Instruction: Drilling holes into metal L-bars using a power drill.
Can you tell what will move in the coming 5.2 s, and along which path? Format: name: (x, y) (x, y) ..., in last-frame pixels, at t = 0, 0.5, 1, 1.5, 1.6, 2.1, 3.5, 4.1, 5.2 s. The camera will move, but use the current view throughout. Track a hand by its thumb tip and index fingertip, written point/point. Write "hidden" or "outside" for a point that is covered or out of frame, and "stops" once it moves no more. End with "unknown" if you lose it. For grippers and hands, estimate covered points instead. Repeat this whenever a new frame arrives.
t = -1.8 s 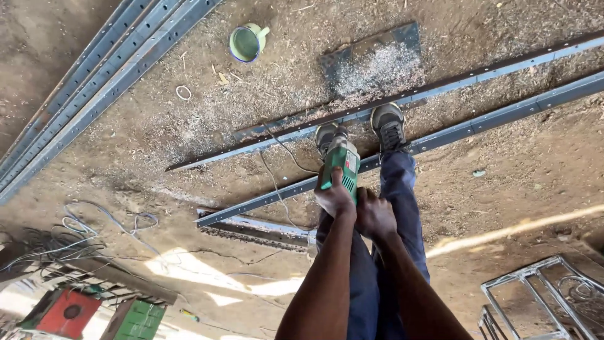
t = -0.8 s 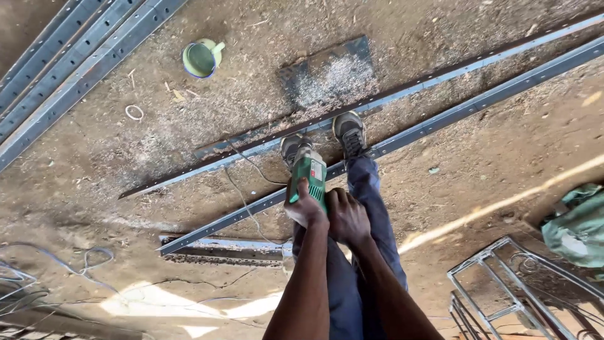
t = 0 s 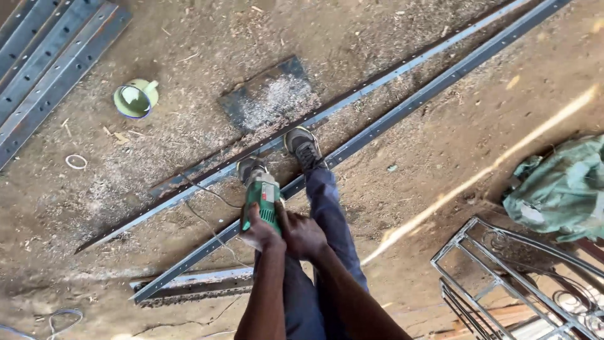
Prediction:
green power drill: (262, 200) (261, 196) (263, 195) (257, 195) (258, 198) (257, 199) (254, 205) (259, 201) (270, 189)
left hand: (258, 197)/(250, 208) (259, 202)/(249, 212) (259, 200)/(248, 211) (254, 203)/(247, 206) (255, 205)/(247, 211) (254, 210)/(248, 213) (252, 212)/(244, 211) (256, 207)/(247, 206) (266, 195)/(254, 202)
right hand: (278, 236)/(276, 202) (276, 237)/(276, 200) (278, 236)/(276, 198) (278, 234)/(273, 199) (278, 235)/(274, 200) (279, 236)/(272, 201) (284, 238)/(274, 208) (283, 237)/(278, 203) (284, 231)/(287, 193)

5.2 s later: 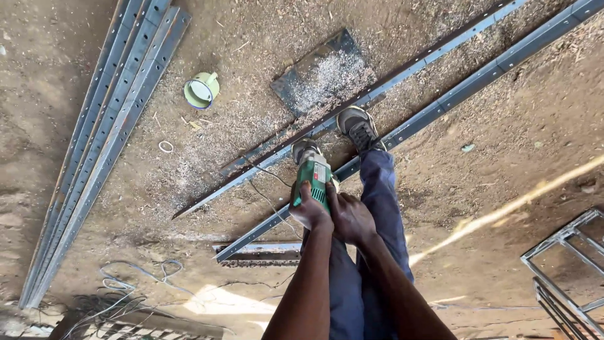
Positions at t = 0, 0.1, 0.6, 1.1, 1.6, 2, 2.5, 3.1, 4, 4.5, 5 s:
green power drill: (313, 179) (311, 181) (308, 182) (305, 186) stops
left hand: (309, 185)/(299, 191) (310, 186)/(300, 190) (301, 179)/(295, 192) (301, 189)/(293, 191) (302, 189)/(293, 187) (300, 187)/(291, 187) stops

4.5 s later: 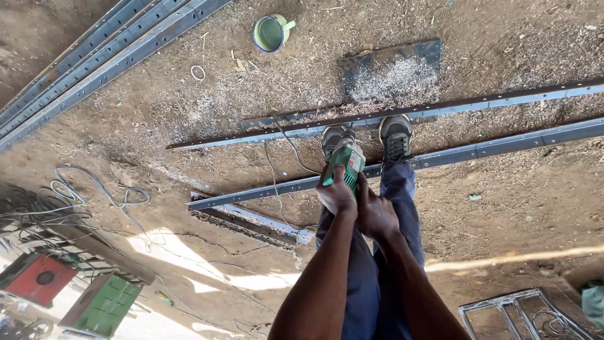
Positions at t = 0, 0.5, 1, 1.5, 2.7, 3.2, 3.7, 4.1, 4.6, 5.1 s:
green power drill: (344, 164) (345, 165) (346, 166) (345, 167) (349, 205) (376, 183) (381, 176) (379, 175) (382, 179) (380, 180)
left hand: (342, 165)/(333, 162) (343, 167)/(332, 164) (343, 168)/(333, 165) (344, 167)/(331, 165) (348, 203)/(334, 191) (377, 184)/(365, 176) (380, 176)/(367, 171) (378, 175)/(364, 171) (375, 181)/(362, 194) (377, 175)/(361, 183)
right hand: (356, 210)/(362, 173) (357, 209)/(363, 174) (357, 209)/(364, 173) (358, 213)/(364, 175) (359, 244)/(376, 204) (392, 224)/(399, 184) (395, 215)/(401, 176) (395, 214)/(399, 174) (398, 219)/(399, 181) (392, 226)/(398, 184)

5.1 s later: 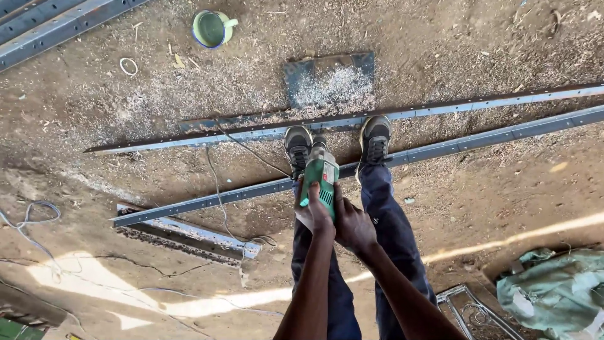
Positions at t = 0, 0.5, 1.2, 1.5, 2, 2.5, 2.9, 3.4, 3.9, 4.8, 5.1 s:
green power drill: (320, 178) (317, 178) (317, 176) (318, 174) (321, 162) (317, 157) (316, 161) (321, 155) (318, 154) (322, 157) (326, 153)
left hand: (316, 171)/(302, 183) (316, 178)/(301, 192) (315, 172)/(303, 178) (315, 172)/(303, 171) (318, 161)/(307, 166) (310, 161)/(296, 176) (320, 158)/(304, 172) (321, 155)/(309, 157) (314, 157)/(302, 160) (317, 157)/(296, 169) (321, 157)/(309, 165)
right hand: (332, 224)/(337, 183) (331, 222)/(334, 180) (334, 220)/(337, 179) (336, 218)/(337, 175) (339, 207)/(339, 166) (327, 200)/(334, 162) (337, 202)/(339, 164) (338, 204)/(341, 162) (332, 201)/(335, 162) (330, 200)/(340, 162) (328, 202)/(340, 163)

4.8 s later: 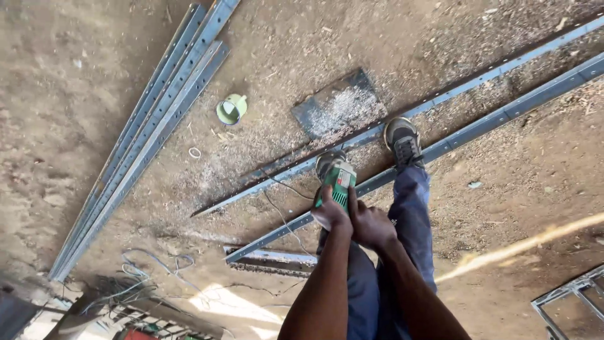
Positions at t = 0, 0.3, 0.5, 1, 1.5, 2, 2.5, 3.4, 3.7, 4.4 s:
left hand: (332, 186)/(322, 199) (334, 187)/(329, 194) (336, 188)/(334, 191) (332, 189)/(329, 195) (334, 185)/(324, 197) (332, 187)/(328, 195) (330, 188)/(328, 196) (326, 190)/(329, 199) (328, 190)/(328, 200) (327, 193)/(326, 204)

